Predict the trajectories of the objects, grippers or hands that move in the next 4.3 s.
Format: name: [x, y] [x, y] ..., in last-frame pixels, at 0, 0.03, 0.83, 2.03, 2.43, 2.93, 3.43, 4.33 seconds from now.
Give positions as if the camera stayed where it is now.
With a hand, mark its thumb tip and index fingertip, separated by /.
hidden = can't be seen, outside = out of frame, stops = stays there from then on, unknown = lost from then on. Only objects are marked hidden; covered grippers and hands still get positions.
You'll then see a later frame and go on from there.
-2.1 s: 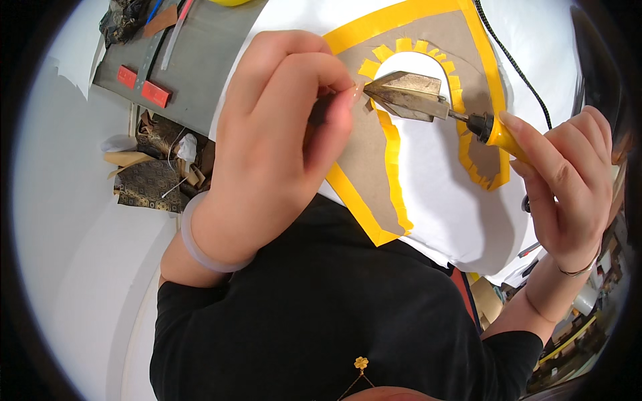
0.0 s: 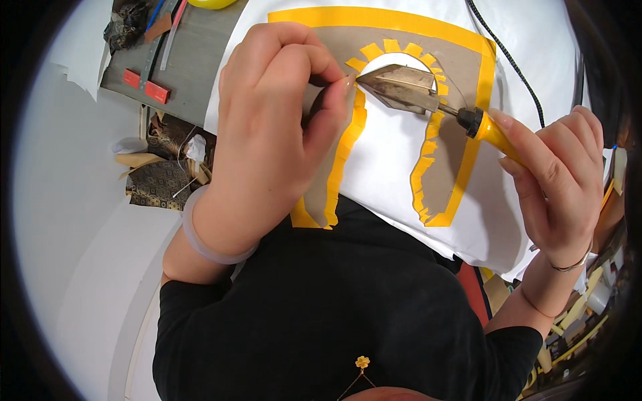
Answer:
mini iron with yellow handle: [449, 110] [450, 110] [473, 67] [458, 124] [452, 119] [447, 109] [466, 105] [456, 125]
left hand: [326, 83]/[325, 74] [327, 83]/[325, 74] [346, 108]/[337, 83] [333, 104]/[327, 99] [330, 103]/[327, 99] [322, 106]/[316, 93] [333, 111]/[324, 103] [326, 109]/[320, 105]
right hand: [514, 160]/[502, 116] [514, 159]/[502, 115] [547, 123]/[526, 80] [519, 171]/[506, 124] [519, 163]/[501, 117] [520, 153]/[500, 107] [531, 154]/[513, 112] [523, 168]/[502, 119]

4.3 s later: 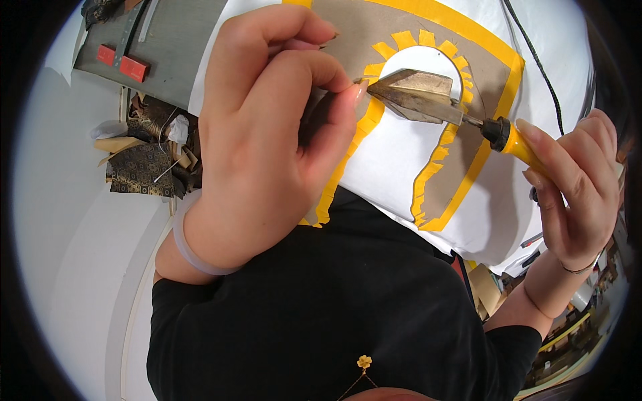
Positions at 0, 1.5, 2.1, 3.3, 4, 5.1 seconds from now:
mini iron with yellow handle: [473, 121] [494, 127] [459, 135] [465, 135] [449, 138] [460, 134]
U-shaped tan panel with yellow fabric edging: [485, 100] [480, 136] [478, 127] stops
left hand: [335, 91]/[330, 86] [336, 87]/[342, 84] [340, 94]/[337, 92] [327, 95]/[325, 85] [333, 91]/[325, 86] [324, 101]/[357, 75]
right hand: [535, 174]/[525, 124] [540, 187]/[542, 156] [512, 188]/[511, 154] [518, 190]/[516, 156] [509, 189]/[502, 155] [519, 183]/[508, 151]

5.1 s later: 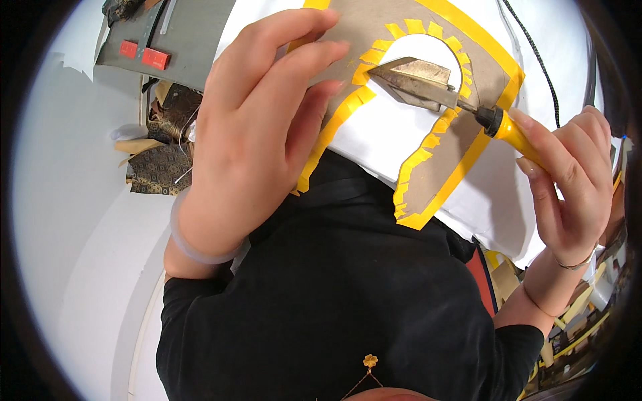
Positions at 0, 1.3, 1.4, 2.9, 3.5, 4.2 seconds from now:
mini iron with yellow handle: [468, 107] [461, 122] [456, 120] [479, 105] [444, 130] [448, 80]
U-shaped tan panel with yellow fabric edging: [483, 92] [480, 95] [480, 94] [481, 95] [481, 100] [476, 117]
left hand: [330, 80]/[357, 52] [324, 75]/[317, 70] [324, 75]/[319, 72] [315, 85]/[305, 83] [322, 87]/[316, 87] [329, 130]/[308, 104]
right hand: [534, 155]/[517, 117] [523, 176]/[512, 136] [519, 173]/[507, 134] [542, 170]/[531, 126] [510, 180]/[496, 140] [530, 141]/[506, 96]

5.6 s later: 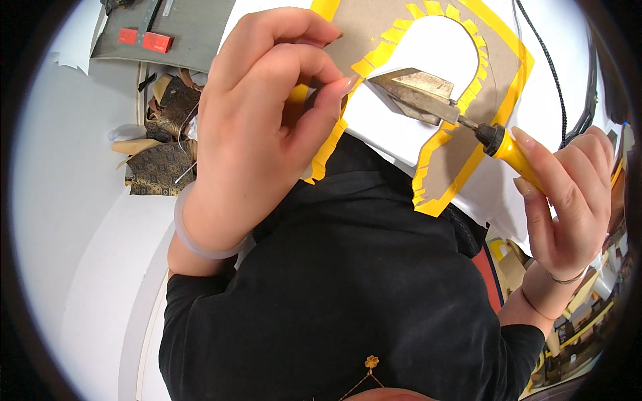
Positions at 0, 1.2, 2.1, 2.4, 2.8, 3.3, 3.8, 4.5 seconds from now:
mini iron with yellow handle: [468, 123] [441, 84] [511, 70] [501, 68] [499, 75] [476, 101] [480, 102] [471, 103]
U-shaped tan panel with yellow fabric edging: [496, 83] [496, 72] [516, 42] [516, 48] [515, 49] [516, 59] stops
left hand: [335, 83]/[330, 74] [280, 93]/[302, 56] [352, 52]/[348, 42] [351, 59]/[343, 44] [345, 62]/[341, 49] [341, 59]/[336, 50] [351, 61]/[345, 42] [348, 55]/[342, 41]
right hand: [528, 176]/[518, 132] [524, 135]/[503, 89] [560, 146]/[561, 107] [554, 143]/[555, 102] [551, 146]/[550, 106] [537, 158]/[527, 118] [541, 160]/[530, 121] [534, 159]/[523, 118]

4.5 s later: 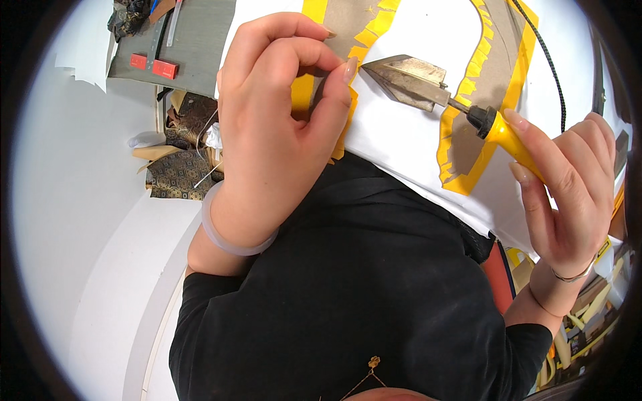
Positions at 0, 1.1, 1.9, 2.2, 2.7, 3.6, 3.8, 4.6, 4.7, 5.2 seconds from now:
mini iron with yellow handle: [459, 106] [466, 76] [450, 114] [439, 105] [491, 87] [475, 105] [462, 114] [447, 111] [443, 109] [463, 83]
U-shaped tan panel with yellow fabric edging: [502, 56] [502, 57] [501, 57] [498, 54] [502, 56] [499, 60] [498, 59] [480, 46] [473, 43] [470, 34]
left hand: [332, 69]/[323, 58] [335, 84]/[326, 72] [327, 77]/[321, 68] [314, 71]/[313, 61] [316, 92]/[321, 75] [310, 87]/[328, 79] [309, 89]/[321, 81] [289, 90]/[305, 76] [277, 86]/[290, 73] [307, 110]/[296, 85]
right hand: [532, 161]/[512, 117] [545, 142]/[524, 95] [522, 166]/[504, 121] [517, 163]/[497, 110] [566, 146]/[550, 108] [545, 167]/[529, 121] [533, 171]/[516, 123] [524, 164]/[502, 109] [523, 161]/[499, 107] [547, 139]/[521, 95]

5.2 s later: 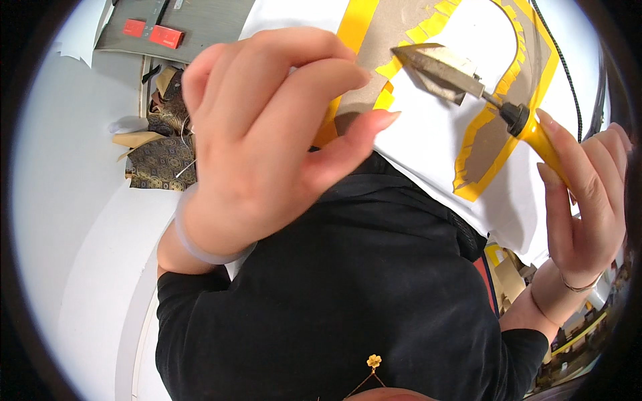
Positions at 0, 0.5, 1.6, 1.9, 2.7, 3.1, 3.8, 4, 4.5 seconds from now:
mini iron with yellow handle: [493, 101] [499, 113] [467, 118] [467, 98] [485, 123] [472, 130] [460, 124] [454, 113] [458, 83]
U-shaped tan panel with yellow fabric edging: [530, 70] [531, 72] [532, 75] [529, 70] [527, 70] [528, 73] [529, 71] [531, 69] [524, 58]
left hand: [341, 105]/[344, 76] [364, 76]/[358, 64] [333, 63]/[331, 52] [354, 103]/[338, 67] [343, 81]/[336, 74] [341, 76]/[337, 64] [339, 76]/[338, 65] [307, 65]/[318, 51] [321, 143]/[307, 93]
right hand: [557, 163]/[547, 125] [555, 176]/[547, 137] [531, 175]/[524, 132] [549, 160]/[536, 115] [544, 186]/[536, 141] [533, 187]/[526, 145] [527, 176]/[514, 137] [526, 168]/[512, 123] [540, 144]/[526, 97]

